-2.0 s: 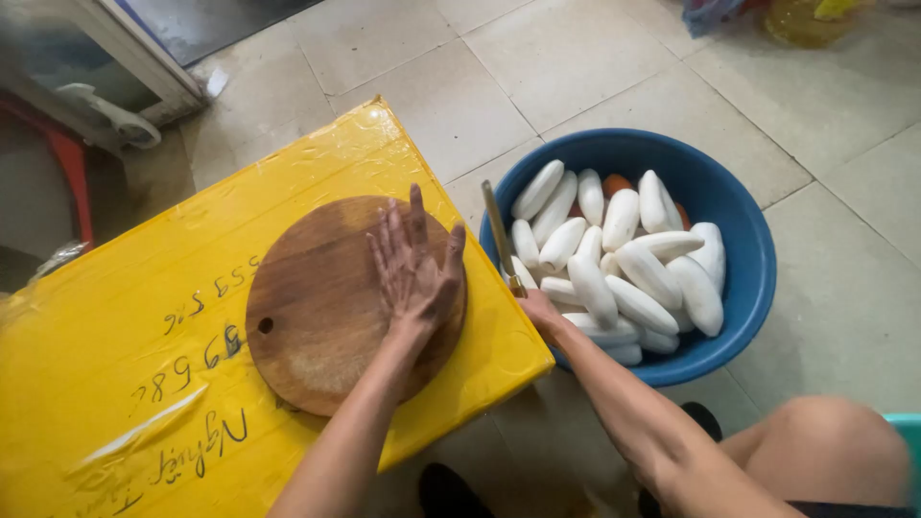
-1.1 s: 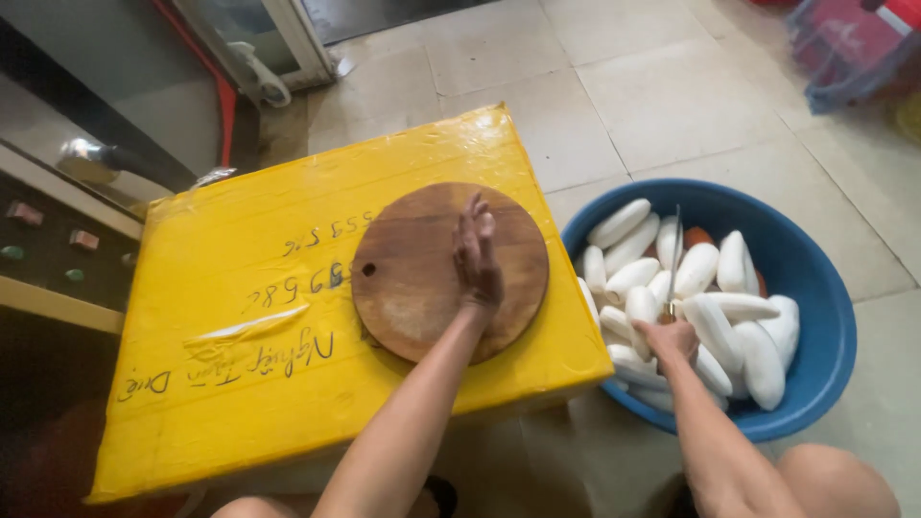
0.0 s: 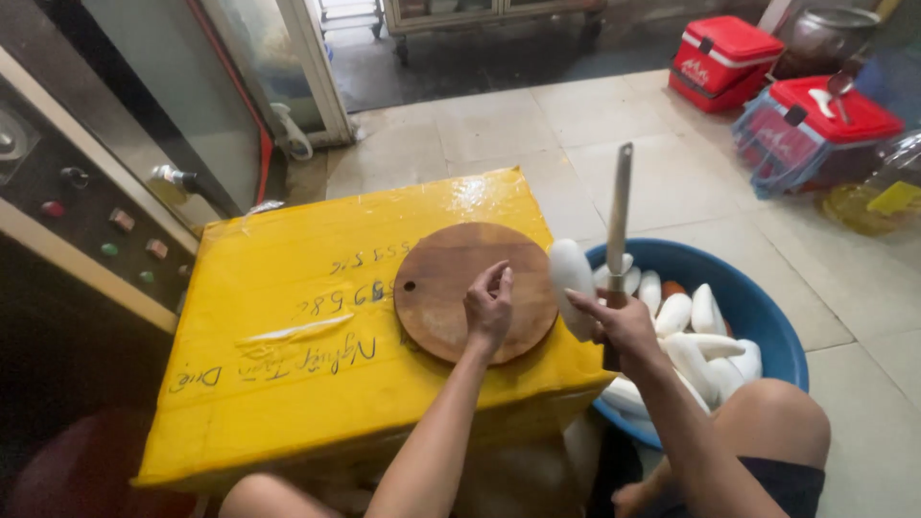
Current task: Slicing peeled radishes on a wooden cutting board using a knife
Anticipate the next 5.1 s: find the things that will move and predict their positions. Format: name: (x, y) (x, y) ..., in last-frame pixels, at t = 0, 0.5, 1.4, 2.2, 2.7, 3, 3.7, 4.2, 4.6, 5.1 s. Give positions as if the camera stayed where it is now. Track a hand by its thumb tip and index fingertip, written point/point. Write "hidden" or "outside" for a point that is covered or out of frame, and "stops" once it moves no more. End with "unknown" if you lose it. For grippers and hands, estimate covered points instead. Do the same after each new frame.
knife with wooden handle: (619, 223) (487, 233) (485, 260) (488, 266) (481, 263) (477, 267) (478, 258) (485, 274) (473, 254) (480, 271)
peeled white radish: (573, 288) (466, 289) (470, 282) (471, 279) (469, 273) (467, 271) (469, 275) (466, 270) (465, 270) (469, 277)
left hand: (508, 269)/(506, 262) (466, 268)/(446, 255) (482, 289)/(475, 258) (480, 282)/(472, 255) (479, 284)/(473, 256) (475, 278)/(471, 253) stops
right hand: (560, 295)/(588, 296) (485, 303)/(495, 311) (513, 314)/(505, 308) (521, 319)/(513, 319) (512, 312)/(504, 312) (506, 312)/(499, 312) (513, 311)/(504, 307) (517, 326)/(515, 323) (503, 301)/(495, 302) (509, 319)/(500, 319)

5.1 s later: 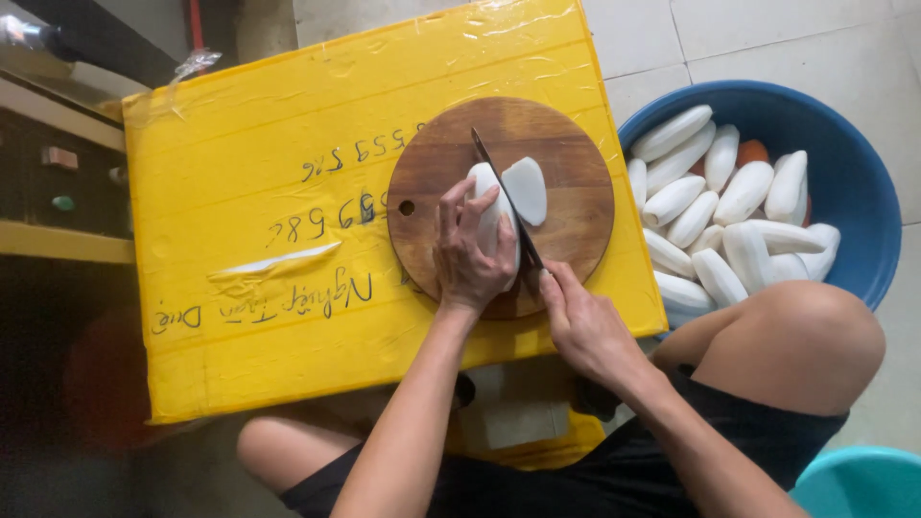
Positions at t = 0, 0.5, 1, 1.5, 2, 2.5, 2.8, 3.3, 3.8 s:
knife with wooden handle: (509, 201) (506, 191) (519, 222) (489, 180) (532, 215) (500, 196) (517, 223) (495, 192) (514, 218)
right hand: (548, 281)/(535, 268) (555, 285)/(541, 265) (565, 313)/(556, 287) (530, 257)/(519, 245) (573, 299)/(562, 281) (552, 288)/(539, 270) (567, 315)/(552, 293) (537, 276)/(529, 261) (560, 291)/(547, 279)

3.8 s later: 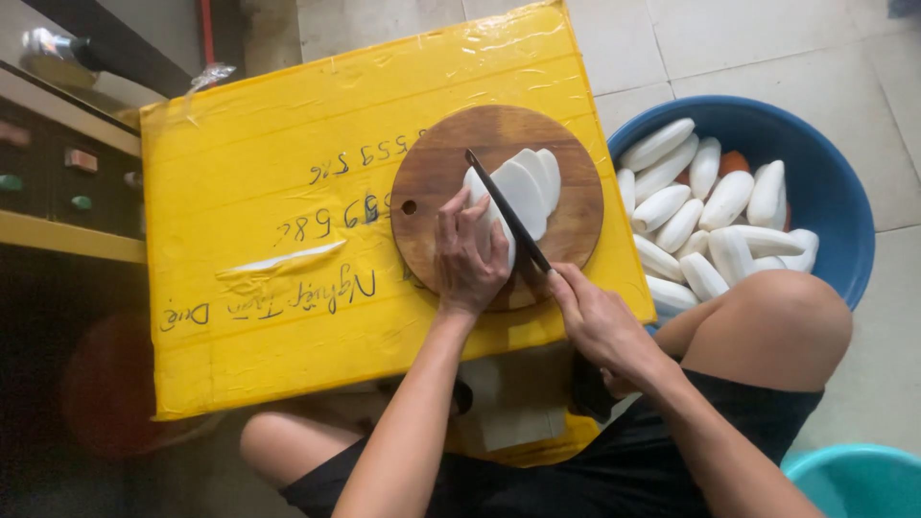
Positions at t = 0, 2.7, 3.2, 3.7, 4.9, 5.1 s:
knife with wooden handle: (509, 213) hidden hidden (561, 139) (490, 189) (484, 188)
stack of white radish slices: (528, 190) (148, 117) (142, 117) (147, 120) (135, 135) (135, 135)
left hand: (496, 224)/(488, 198) (169, 119)/(132, 106) (173, 130)/(139, 115) (177, 136)/(126, 117) (484, 207)/(470, 188) (482, 211)/(474, 193)

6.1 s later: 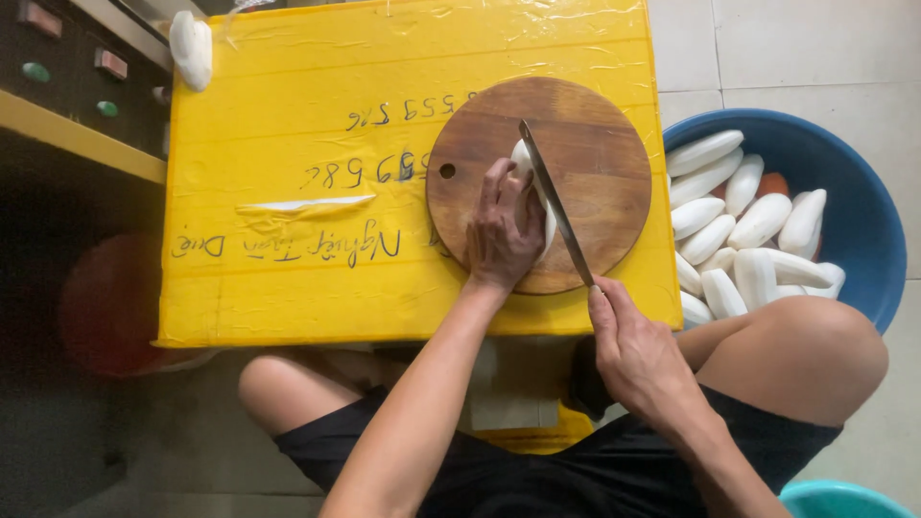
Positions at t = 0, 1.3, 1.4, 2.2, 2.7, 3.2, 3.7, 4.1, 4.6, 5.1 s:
knife with wooden handle: (557, 204) (559, 196) (552, 187) (550, 208) (538, 189) (530, 177) (548, 181) (532, 174) stops
left hand: (534, 194)/(531, 172) (524, 194)/(522, 181) (525, 193)/(521, 180) (531, 194)/(524, 182) (527, 193)/(524, 184) (529, 231)/(516, 196) (530, 241)/(511, 201) stops
right hand: (594, 299)/(591, 283) (594, 280)/(582, 267) (590, 277)/(578, 262) (593, 302)/(582, 286) (577, 276)/(567, 264) (563, 255)/(553, 247) (583, 268)/(573, 252) (578, 267)/(566, 250) stops

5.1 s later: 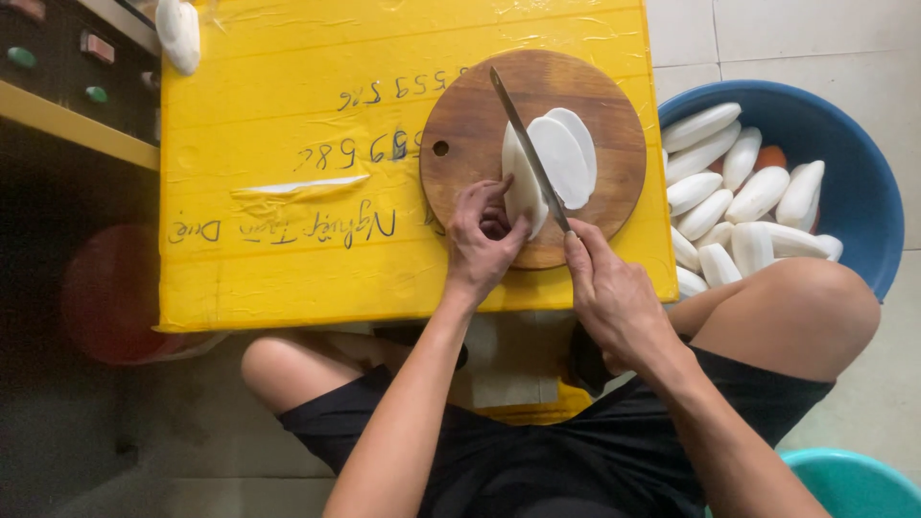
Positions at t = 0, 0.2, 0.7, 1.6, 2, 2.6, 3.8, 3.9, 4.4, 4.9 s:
knife with wooden handle: (530, 150) (530, 151) (530, 150) (531, 167) (520, 156) (548, 163) (650, 171) (653, 171) (614, 146) (601, 127)
peeled white radish: (524, 178) (524, 179) (524, 177) (517, 174) (519, 177) (521, 191) (490, 199) stops
stack of white radish slices: (564, 157) (564, 157) (564, 157) (564, 157) (564, 157) (564, 157) (556, 139) (564, 131) (375, 37) (227, 21)
left hand: (527, 217)/(509, 179) (527, 215)/(508, 177) (527, 213)/(508, 179) (523, 214)/(507, 188) (522, 214)/(506, 183) (527, 215)/(500, 177) (601, 171)/(570, 95) (593, 160)/(578, 86) (404, 58)/(340, 1) (258, 41)/outside
right hand: (574, 240)/(562, 226) (574, 241)/(563, 226) (575, 246)/(564, 230) (570, 255)/(562, 240) (553, 237)/(547, 227) (584, 246)/(571, 230) (658, 243)/(644, 232) (664, 238)/(649, 253) (633, 212)/(625, 245) (618, 207)/(604, 226)

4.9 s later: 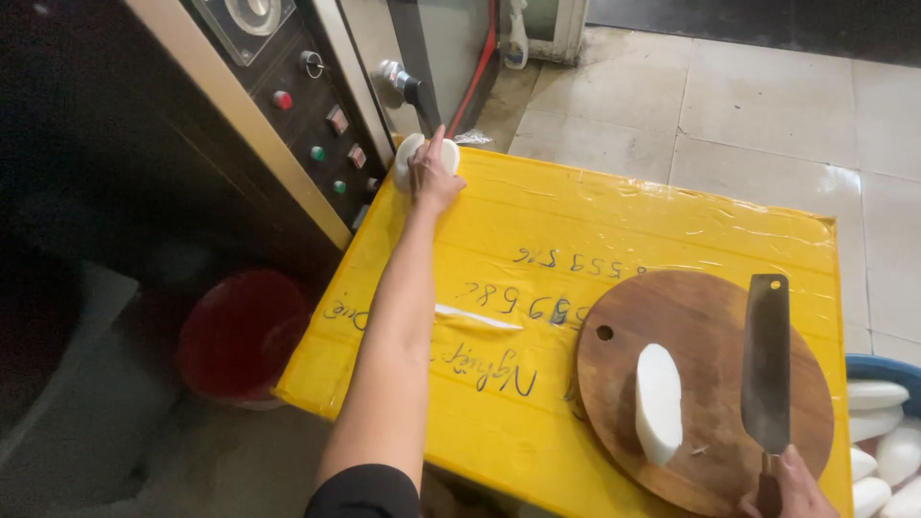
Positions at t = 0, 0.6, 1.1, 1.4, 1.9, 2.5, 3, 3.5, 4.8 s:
knife with wooden handle: (767, 367) (757, 354) (718, 398) (721, 401) (734, 391) (738, 390) (738, 433) (729, 417) (734, 398)
peeled white radish: (659, 403) (659, 403) (704, 406) (722, 412) (717, 402) stops
left hand: (457, 178)/(440, 128) (497, 192)/(482, 170) (703, 441)/(681, 385) (706, 452)/(712, 408) (702, 448)/(701, 401) (701, 445)/(700, 400) stops
right hand: (774, 460)/(748, 472) (776, 438)/(757, 463) (740, 495)/(711, 470) (737, 493)/(712, 469) (757, 502)/(735, 468) (762, 509)/(741, 474) outside outside/(741, 511) outside/(745, 485)

